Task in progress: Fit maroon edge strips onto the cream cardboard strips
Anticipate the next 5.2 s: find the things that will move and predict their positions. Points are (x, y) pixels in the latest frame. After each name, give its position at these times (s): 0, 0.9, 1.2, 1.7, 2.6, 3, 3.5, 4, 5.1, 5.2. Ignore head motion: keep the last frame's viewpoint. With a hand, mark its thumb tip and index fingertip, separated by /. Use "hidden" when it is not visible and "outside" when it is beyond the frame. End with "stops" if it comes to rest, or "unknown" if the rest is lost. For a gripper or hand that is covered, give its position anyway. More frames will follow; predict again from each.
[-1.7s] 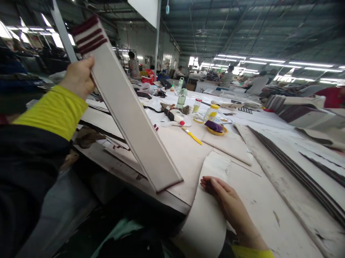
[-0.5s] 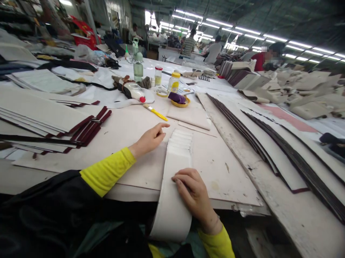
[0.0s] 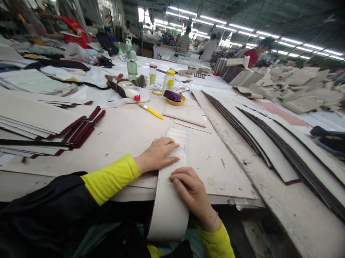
left hand: (177, 157)/(179, 146) (176, 161)/(173, 154) (175, 160)/(177, 151) (181, 160)/(185, 155) (176, 160)/(177, 155) (168, 158)/(170, 153) (164, 162)/(168, 156) (162, 143)/(157, 148) (179, 156)/(183, 151) (181, 157)/(184, 153)
right hand: (177, 180)/(171, 177) (182, 167)/(182, 160) (182, 166)/(190, 151) (182, 166)/(194, 148) (181, 165)/(180, 153) (173, 161)/(171, 152) (171, 161)/(167, 156) (177, 165)/(170, 157) (183, 163)/(178, 161) (184, 163)/(180, 161)

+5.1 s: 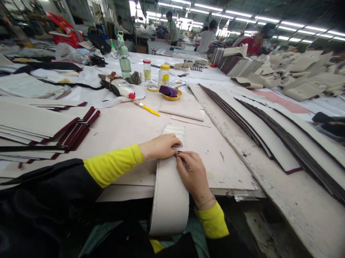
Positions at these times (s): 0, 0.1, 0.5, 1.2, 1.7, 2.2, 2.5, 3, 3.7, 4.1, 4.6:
left hand: (176, 152)/(181, 147) (178, 153)/(181, 149) (178, 155)/(180, 153) (163, 154)/(165, 148) (163, 155)/(163, 152) (153, 156)/(158, 153) (158, 140)/(156, 142) (163, 139)/(157, 141) (173, 146)/(179, 139) (178, 148)/(181, 146) (177, 151)/(177, 151)
right hand: (180, 159)/(175, 157) (181, 159)/(177, 157) (183, 158)/(183, 150) (173, 154)/(170, 145) (169, 154)/(164, 151) (167, 156)/(163, 150) (171, 160)/(167, 150) (173, 160)/(167, 150) (175, 159)/(169, 152) (180, 157)/(182, 150) (180, 154)/(186, 138)

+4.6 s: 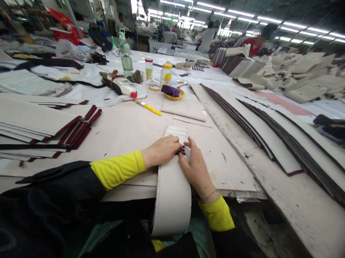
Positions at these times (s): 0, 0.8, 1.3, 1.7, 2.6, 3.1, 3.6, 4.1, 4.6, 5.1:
left hand: (180, 152)/(179, 152) (169, 155)/(169, 147) (163, 154)/(166, 150) (158, 151)/(161, 151) (178, 144)/(182, 139) (180, 148)/(182, 148) (181, 151)/(180, 150) (168, 149)/(170, 143) (166, 149)/(168, 147) (159, 146)/(161, 147)
right hand: (182, 155)/(189, 138) (170, 153)/(169, 144) (170, 154)/(168, 148) (171, 156)/(168, 148) (177, 160)/(172, 152) (181, 159)/(175, 152) (183, 151)/(185, 136) (176, 148)/(173, 142) (172, 149)/(169, 147) (178, 156)/(173, 149)

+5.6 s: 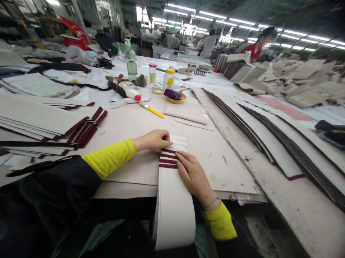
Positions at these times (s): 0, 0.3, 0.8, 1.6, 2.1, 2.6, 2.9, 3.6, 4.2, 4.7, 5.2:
left hand: (171, 144)/(167, 144) (179, 144)/(180, 143) (182, 149)/(185, 150) (182, 154)/(181, 152) (172, 153)/(172, 149) (164, 155)/(169, 150) (164, 143)/(164, 146) (181, 142)/(181, 142) (182, 148)/(184, 149) (182, 148)/(182, 145) (173, 149)/(174, 143)
right hand: (179, 164)/(174, 154) (180, 163)/(175, 155) (181, 163)/(177, 155) (183, 157)/(184, 141) (175, 154)/(171, 147) (178, 155)/(174, 150) (180, 155)/(175, 150) (181, 155)/(176, 150) (183, 155)/(179, 152) (183, 151)/(183, 137) (176, 149)/(174, 141)

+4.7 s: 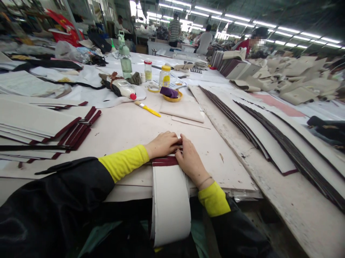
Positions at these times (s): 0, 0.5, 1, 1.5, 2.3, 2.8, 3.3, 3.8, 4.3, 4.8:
bundle of cream strips with maroon ends: (171, 188) (173, 188) (173, 188) (171, 189) (170, 190) (173, 188) (175, 188) (175, 187) (174, 186) (176, 184)
left hand: (179, 147)/(178, 144) (170, 149)/(170, 142) (163, 148)/(167, 144) (174, 137)/(171, 135) (179, 144)/(181, 144) (178, 144)/(179, 142) (171, 145)/(171, 140) (165, 143)/(167, 141) (163, 186)/(164, 161) (168, 188)/(167, 161)
right hand: (180, 150)/(180, 136) (173, 148)/(170, 140) (176, 149)/(173, 145) (178, 151)/(174, 145) (178, 151)/(177, 147) (178, 147)/(181, 133) (174, 144)/(171, 139) (177, 145)/(175, 142) (179, 145)/(180, 139) (185, 159)/(179, 150)

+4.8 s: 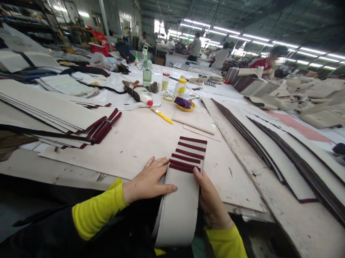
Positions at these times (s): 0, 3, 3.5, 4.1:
bundle of cream strips with maroon ends: (182, 190) (99, 115) stops
stack of long dark-edged cream strips: (249, 136) (249, 136) (249, 136) (257, 128)
left hand: (176, 190)/(176, 166) (126, 127)/(130, 116) (177, 152)/(181, 151) (177, 151)/(182, 152)
right hand: (195, 166)/(189, 156) (211, 134)/(216, 123) (251, 135)/(247, 126) (251, 134)/(242, 125)

